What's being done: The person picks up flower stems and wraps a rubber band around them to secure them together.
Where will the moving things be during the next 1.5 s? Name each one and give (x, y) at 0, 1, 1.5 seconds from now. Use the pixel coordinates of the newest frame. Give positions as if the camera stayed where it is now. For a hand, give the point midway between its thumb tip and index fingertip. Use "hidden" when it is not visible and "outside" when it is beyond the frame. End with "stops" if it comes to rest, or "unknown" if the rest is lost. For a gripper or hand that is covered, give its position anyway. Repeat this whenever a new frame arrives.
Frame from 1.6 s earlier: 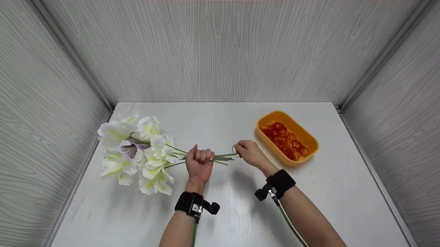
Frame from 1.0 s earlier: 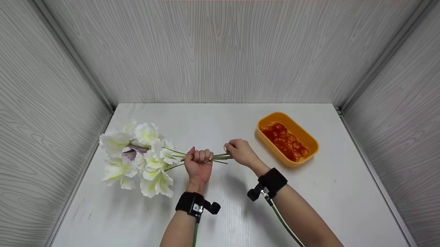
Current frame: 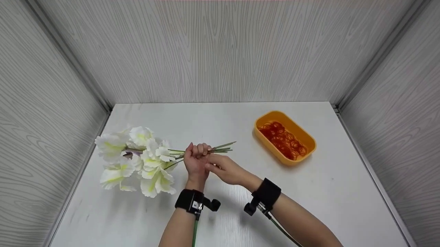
bunch of white and purple flowers: (151, 159) (162, 147) (155, 161)
red rubber band: (220, 155) (232, 156) (231, 155)
left hand: (192, 146) (202, 151) (196, 154)
right hand: (204, 165) (236, 142) (239, 143)

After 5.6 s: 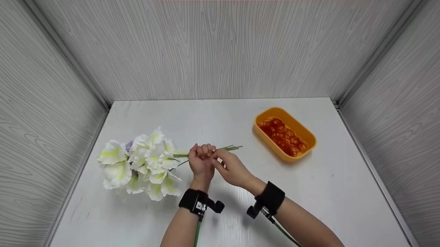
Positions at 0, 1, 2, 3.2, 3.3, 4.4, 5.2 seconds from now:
bunch of white and purple flowers: (153, 163) (154, 164) (153, 154) (153, 164) (151, 165) (151, 164) (150, 153)
red rubber band: hidden (222, 155) (232, 155) (216, 154) (215, 154) (225, 156) (231, 158)
right hand: (208, 158) (220, 163) (235, 145) (213, 152) (212, 155) (231, 149) (233, 149)

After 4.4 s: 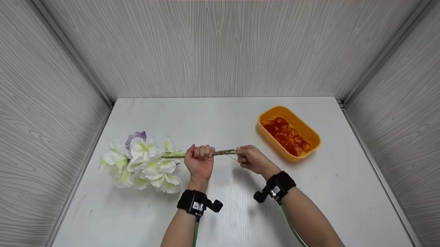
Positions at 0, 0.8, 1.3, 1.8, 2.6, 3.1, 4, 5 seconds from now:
bunch of white and purple flowers: (154, 162) (153, 151) (157, 153) (151, 157) (153, 167) (151, 156) (150, 153) (148, 152)
left hand: (193, 148) (199, 150) (205, 151) (201, 148) (192, 146) (195, 147) (198, 149) (199, 151)
right hand: (234, 148) (236, 148) (225, 149) (215, 152) (222, 157) (230, 151) (237, 149) (238, 149)

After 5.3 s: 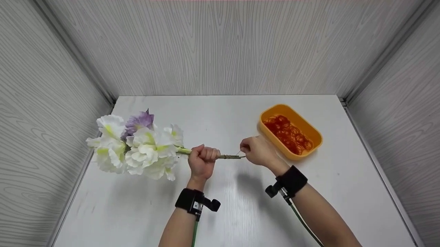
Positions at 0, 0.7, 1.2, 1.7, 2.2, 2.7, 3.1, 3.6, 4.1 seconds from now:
bunch of white and purple flowers: (148, 146) (151, 153) (151, 156) (152, 163) (153, 158) (148, 152) (149, 147) (155, 146) (164, 147)
left hand: (200, 148) (205, 148) (203, 147) (195, 145) (195, 148) (198, 148) (201, 149) (206, 150) (212, 155)
right hand: (239, 146) (224, 148) (216, 152) (230, 157) (237, 152) (242, 151) (245, 150) (234, 154) (234, 153)

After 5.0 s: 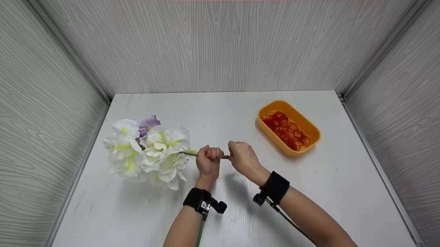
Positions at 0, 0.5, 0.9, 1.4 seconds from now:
bunch of white and purple flowers: (158, 152) (156, 157) (160, 148) (169, 139)
left hand: (205, 148) (197, 146) (196, 144) (198, 140)
right hand: (230, 152) (229, 149) (234, 152) (239, 149)

